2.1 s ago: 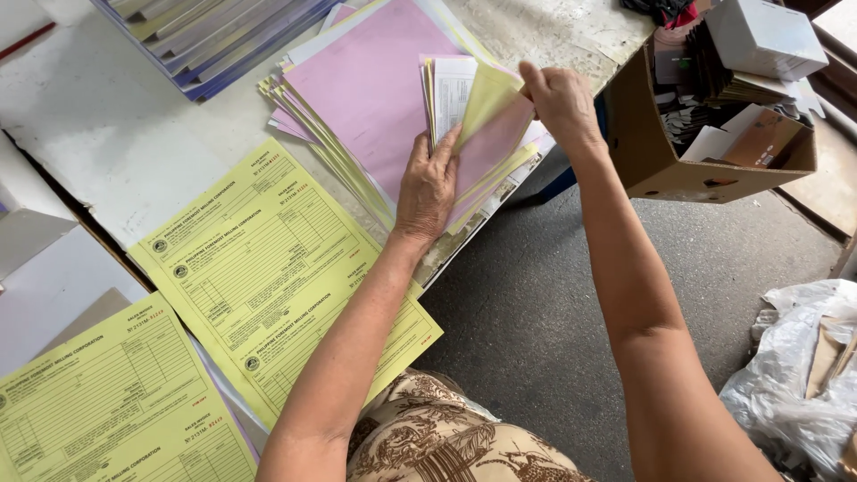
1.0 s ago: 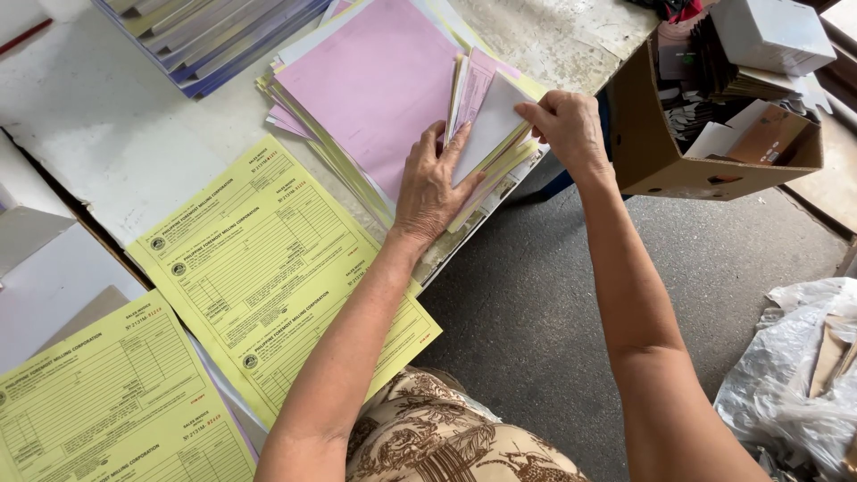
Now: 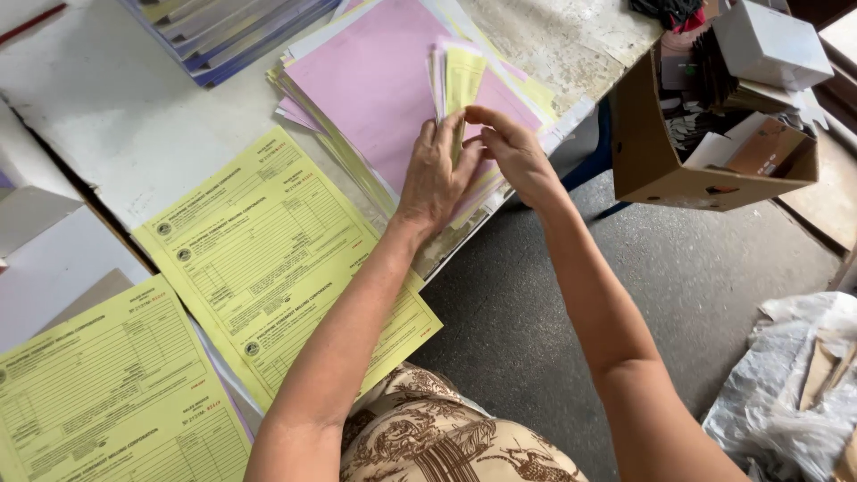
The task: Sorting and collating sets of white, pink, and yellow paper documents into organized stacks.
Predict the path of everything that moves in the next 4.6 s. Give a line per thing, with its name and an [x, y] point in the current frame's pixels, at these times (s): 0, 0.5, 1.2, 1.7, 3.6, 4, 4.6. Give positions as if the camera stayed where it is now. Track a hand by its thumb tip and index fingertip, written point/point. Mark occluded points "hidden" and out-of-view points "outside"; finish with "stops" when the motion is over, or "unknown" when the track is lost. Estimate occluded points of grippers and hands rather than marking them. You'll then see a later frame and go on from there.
first batch of white, pink and yellow forms: [395, 94] [410, 96] [402, 97] [398, 95] [145, 472] stops
left hand: [466, 143]/[466, 107] [460, 135]/[434, 97] [501, 168]/[483, 139] [470, 144]/[471, 137] [302, 468]/[291, 442] outside/[349, 475] outside/[385, 477]
right hand: [490, 126]/[474, 116] [470, 137]/[484, 117] [522, 109]/[520, 124] [514, 133]/[522, 131] unknown

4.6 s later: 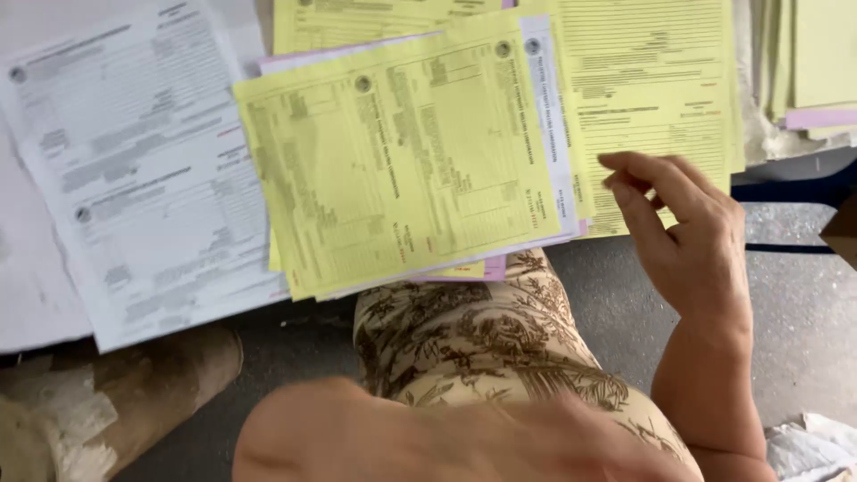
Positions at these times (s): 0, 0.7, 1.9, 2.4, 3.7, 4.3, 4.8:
first batch of white, pink and yellow forms: [408, 154] [370, 163] [356, 173] [356, 177] [358, 173] [358, 172] [377, 179]
left hand: [500, 369]/[506, 324] [452, 276]/[439, 216] [440, 238]/[427, 217] [439, 241]/[426, 217] [458, 278]/[451, 219] [446, 251]/[434, 230] [441, 245]/[419, 247]
right hand: [622, 185]/[615, 158] [556, 191]/[537, 156] [575, 189]/[553, 168] [543, 244]/[499, 213] [549, 190]/[531, 164] [554, 184]/[542, 142] [588, 178]/[578, 145]

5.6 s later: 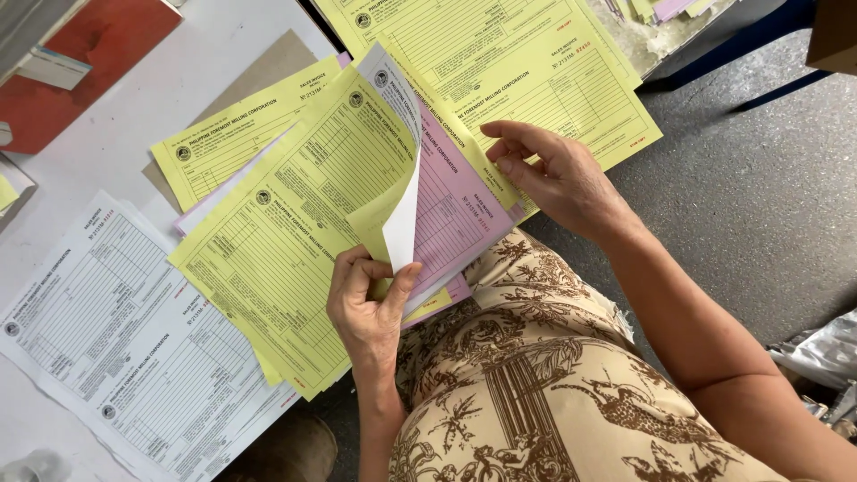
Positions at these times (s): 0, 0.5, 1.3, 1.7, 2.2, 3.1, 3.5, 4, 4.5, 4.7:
first batch of white, pink and yellow forms: [341, 221] [346, 211] [331, 198] [331, 198] [331, 198] [331, 198] [331, 198] [331, 198] [331, 198] [228, 271]
second batch of white, pink and yellow forms: outside outside outside outside outside outside [278, 227] [329, 292] [355, 293] [356, 286]
left hand: [417, 269]/[399, 273] [458, 283]/[429, 244] [636, 24]/outside [656, 56]/outside [683, 63]/outside outside [196, 326]/[134, 282] [286, 273]/[249, 254] [294, 293]/[267, 275] [301, 294]/[272, 278]
right hand: [501, 162]/[486, 135] [525, 148]/[510, 116] outside outside outside outside [442, 135]/[431, 88] [452, 177]/[469, 132] [452, 191]/[459, 126] [456, 186]/[466, 119]

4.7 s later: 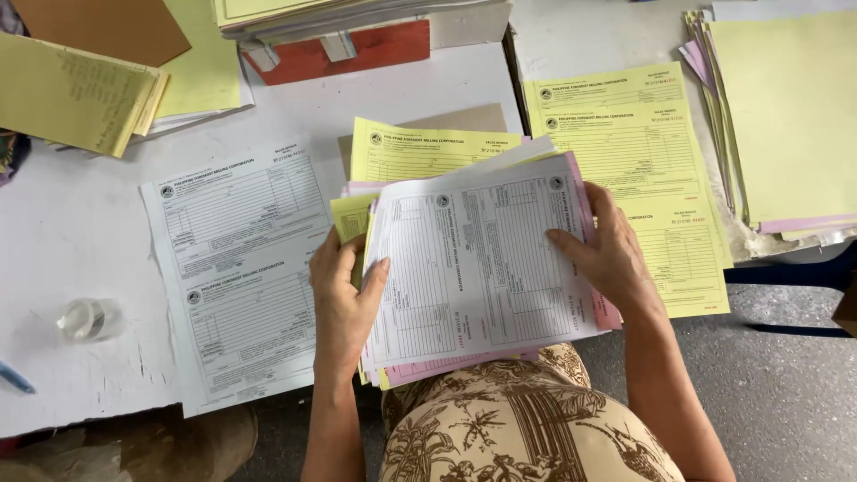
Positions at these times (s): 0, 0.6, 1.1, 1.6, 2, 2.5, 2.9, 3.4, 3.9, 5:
first batch of white, pink and yellow forms: [351, 217] [357, 215] [354, 199] hidden hidden hidden hidden hidden hidden hidden
second batch of white, pink and yellow forms: [479, 261] [483, 266] [480, 241] [499, 186] [486, 195] [461, 166] [390, 172] [428, 218] stops
left hand: [389, 264]/[371, 241] [397, 265]/[365, 226] [397, 244]/[372, 208] [317, 282]/[319, 263] [346, 251]/[291, 216] [351, 247]/[319, 208] [305, 239]/[230, 201] [518, 289]/[503, 253] [513, 276]/[506, 250] [513, 278]/[518, 232]
right hand: [552, 234]/[581, 188] [561, 260]/[570, 216] [580, 224]/[581, 197] [687, 211]/[687, 198] [658, 185]/[677, 160] [574, 185]/[595, 147] [540, 174]/[548, 153] [546, 198]/[558, 155] [580, 223]/[593, 185] [562, 231]/[579, 196]

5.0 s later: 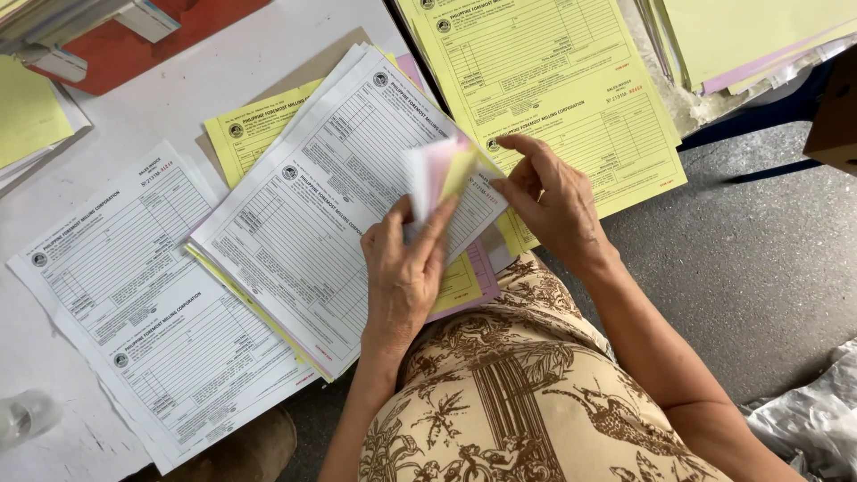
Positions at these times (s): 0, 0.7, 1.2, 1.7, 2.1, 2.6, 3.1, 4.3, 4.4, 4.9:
left hand: [457, 249]/[444, 202] [469, 256]/[448, 204] [475, 260]/[448, 199] [477, 261]/[448, 201] [464, 252]/[454, 202] [471, 254]/[452, 198] [473, 256]/[452, 198] [466, 249]/[452, 198] stops
right hand: [494, 186]/[502, 142] [500, 178]/[503, 145] [501, 179]/[505, 144] [501, 180]/[506, 149] [496, 181]/[504, 148] [497, 181]/[502, 147] [495, 179]/[501, 145] [500, 174]/[501, 146] [504, 170]/[502, 145] [496, 165]/[497, 135]

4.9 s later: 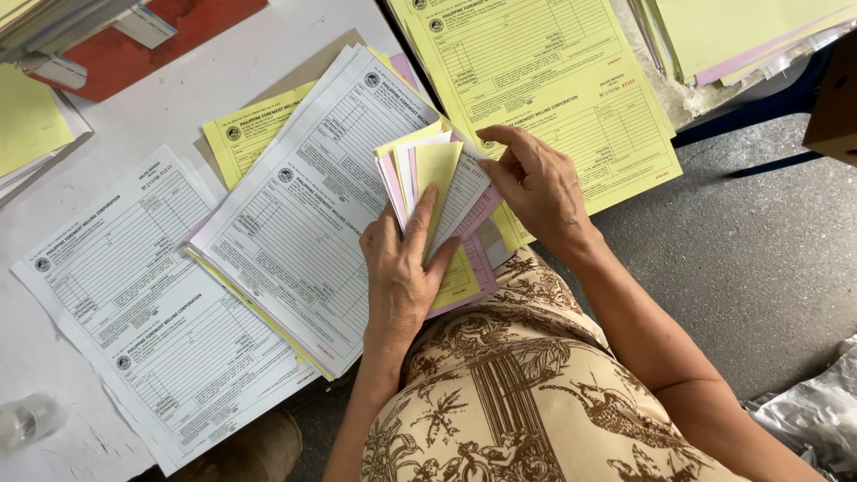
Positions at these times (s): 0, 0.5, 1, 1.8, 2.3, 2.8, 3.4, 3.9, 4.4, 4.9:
left hand: [458, 248]/[430, 195] [453, 252]/[442, 206] [435, 242]/[435, 203] [447, 239]/[438, 203] [440, 227]/[420, 232] [397, 215]/[380, 192] [434, 224]/[428, 194] [433, 225]/[427, 192] [427, 228]/[422, 193] [434, 229]/[428, 192]
right hand: [485, 164]/[485, 134] [483, 179]/[489, 144] [488, 177]/[494, 141] [502, 154]/[494, 136] [486, 159]/[483, 181] [487, 160]/[495, 175] [483, 172]/[495, 145] [489, 169]/[495, 137] [490, 168]/[496, 139] [493, 160]/[492, 138]

